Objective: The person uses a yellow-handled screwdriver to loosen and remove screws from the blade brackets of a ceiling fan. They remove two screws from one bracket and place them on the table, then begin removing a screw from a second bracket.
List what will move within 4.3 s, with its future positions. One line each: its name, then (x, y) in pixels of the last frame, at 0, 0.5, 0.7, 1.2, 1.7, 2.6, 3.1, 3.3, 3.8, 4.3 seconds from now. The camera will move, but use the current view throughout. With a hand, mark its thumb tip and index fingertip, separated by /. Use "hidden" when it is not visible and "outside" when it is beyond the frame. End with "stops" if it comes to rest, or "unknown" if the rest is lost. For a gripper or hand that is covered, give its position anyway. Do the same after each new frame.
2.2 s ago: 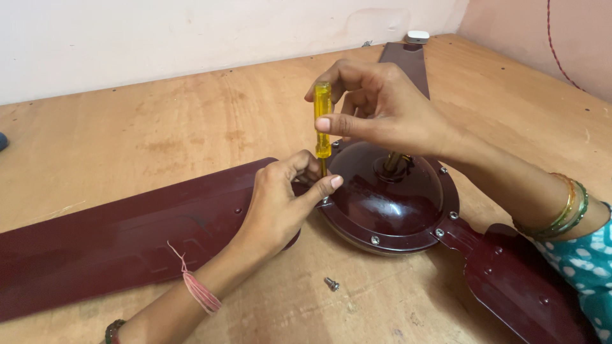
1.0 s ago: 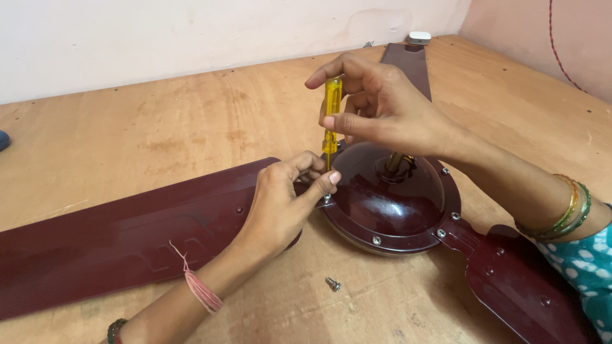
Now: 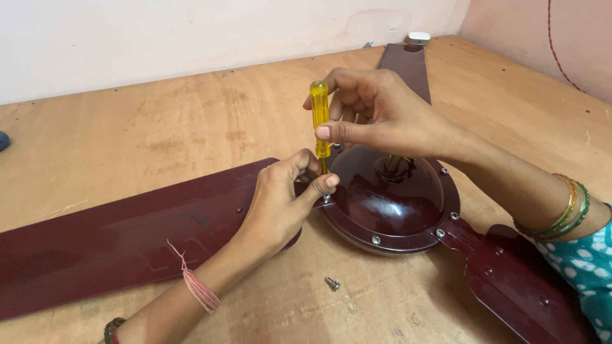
right hand: (317, 137)/(310, 108) (318, 136)/(314, 114) (319, 137)/(313, 114) (318, 139)/(320, 129) (322, 134)/(312, 120) (318, 140)/(311, 113) (322, 135)/(311, 109) (319, 136)/(308, 97) (319, 133)/(305, 93) (325, 126)/(304, 85)

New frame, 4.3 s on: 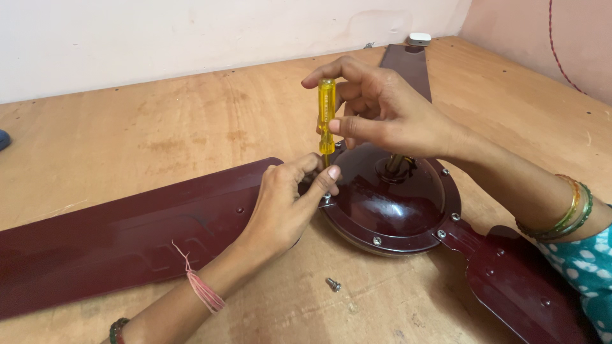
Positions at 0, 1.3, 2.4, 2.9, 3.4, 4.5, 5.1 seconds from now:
left hand: (336, 168)/(326, 189) (336, 171)/(330, 184) (346, 182)/(317, 190) (338, 169)/(324, 183) (338, 170)/(325, 181) (340, 174)/(321, 185) (341, 175)/(326, 185)
right hand: (328, 127)/(306, 85) (338, 124)/(308, 87) (342, 90)/(311, 107) (330, 117)/(313, 91) (337, 111)/(313, 82) (316, 124)/(313, 86) (324, 118)/(314, 79)

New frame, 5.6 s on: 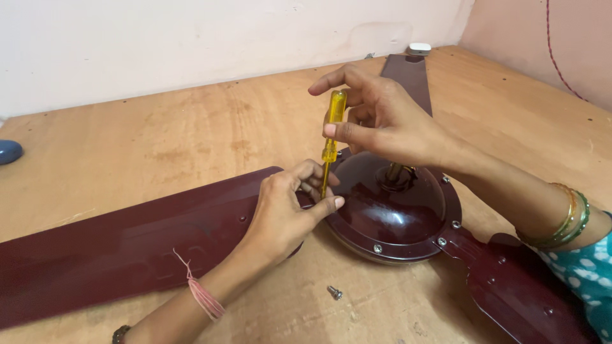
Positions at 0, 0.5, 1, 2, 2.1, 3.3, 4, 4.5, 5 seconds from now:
silver screw: (327, 205) (326, 203) (325, 201) (327, 202) (328, 201) (325, 202) hidden hidden (309, 207)
left hand: (339, 199)/(330, 186) (329, 196)/(330, 180) (322, 204)/(330, 184) (321, 201)/(327, 187) (320, 201)/(327, 186) (321, 206)/(332, 185) (331, 201)/(326, 189) (328, 198)/(325, 187) (320, 210)/(329, 198)
right hand: (324, 131)/(314, 92) (322, 131)/(315, 90) (323, 131)/(315, 94) (324, 132)/(317, 95) (324, 132)/(317, 95) (322, 134)/(316, 96) (324, 134)/(316, 98) (325, 128)/(317, 92) (328, 117)/(323, 85)

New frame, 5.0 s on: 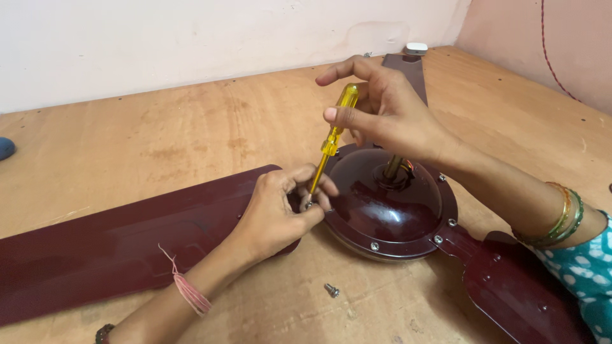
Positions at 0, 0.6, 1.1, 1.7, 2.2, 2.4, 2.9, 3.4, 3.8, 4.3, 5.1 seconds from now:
yellow-handled screwdriver: (333, 137) (335, 123) (334, 129) (335, 130) (339, 114) (347, 110) (364, 90) (344, 132) (344, 136) (342, 141) (341, 142)
silver screw: (309, 204) (327, 229) (334, 253) (330, 257) stops
left hand: (320, 208)/(329, 196) (331, 238)/(337, 232) (334, 263)/(338, 258) (337, 252)/(340, 250) (318, 202)/(325, 201) (310, 177)/(306, 168) (318, 199)/(316, 167) (328, 203)/(325, 171) (306, 201)/(323, 171) (309, 202)/(323, 170) (320, 208)/(322, 175)
right hand: (328, 115)/(323, 83) (337, 97)/(344, 51) (331, 106)/(335, 60) (331, 105)/(334, 62) (344, 91)/(353, 42) (346, 87)/(349, 51) (361, 64)/(357, 52) (331, 105)/(332, 98) (330, 104)/(334, 103) (327, 110)/(330, 105) (327, 111)/(331, 107)

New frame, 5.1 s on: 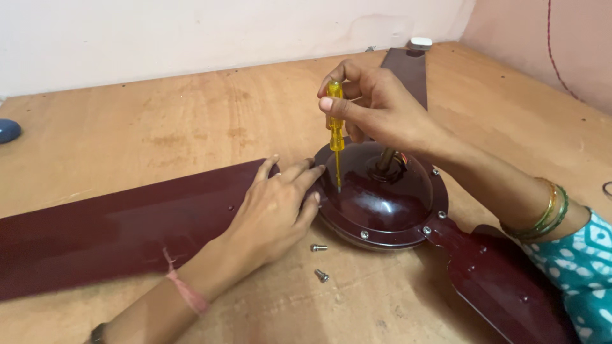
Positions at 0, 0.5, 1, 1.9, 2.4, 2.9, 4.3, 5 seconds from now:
yellow-handled screwdriver: (336, 134) (334, 134) (330, 134) (332, 130) (336, 122) (401, 111) (462, 178) (455, 167)
maroon fan blade: (127, 230) (127, 230) (148, 255) (171, 229) (219, 223) stops
maroon ceiling fan: (379, 194) (379, 194) (379, 194) (379, 194) (379, 194) (380, 179) (395, 178) (401, 172)
left hand: (313, 197)/(317, 166) (298, 223)/(325, 155) (297, 255)/(337, 179) (318, 259)/(336, 179) (343, 248)/(366, 211) (354, 251)/(365, 218) (366, 231)/(378, 208) (413, 199)/(417, 191)
right hand: (322, 102)/(327, 99) (320, 103)/(323, 99) (316, 104)/(319, 100) (318, 101)/(321, 97) (324, 87)/(327, 87) (398, 74)/(393, 67) (464, 163)/(461, 136) (448, 161)/(459, 111)

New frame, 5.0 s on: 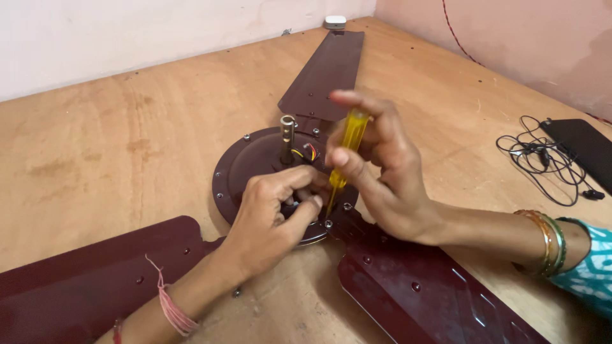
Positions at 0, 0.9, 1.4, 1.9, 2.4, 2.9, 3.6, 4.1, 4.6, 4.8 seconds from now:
yellow-handled screwdriver: (343, 164) (341, 167) (341, 173) (344, 179) (343, 179) (338, 180) (340, 167) (338, 197) hidden hidden
left hand: (317, 199)/(321, 190) (336, 208)/(325, 209) (340, 208)/(331, 197) (338, 208)/(341, 198) (342, 208)/(342, 197) (341, 207)/(343, 192) (344, 200)/(333, 191) (347, 213)/(340, 198) (341, 217)/(335, 203) (345, 211)/(334, 206)
right hand: (335, 159)/(338, 105) (334, 170)/(321, 137) (333, 179)/(321, 154) (337, 180)/(327, 153) (333, 185)/(338, 167) (341, 183)/(335, 176) (357, 157)/(336, 139) (351, 105)/(364, 165) (319, 147)/(373, 177) (322, 127)/(370, 155)

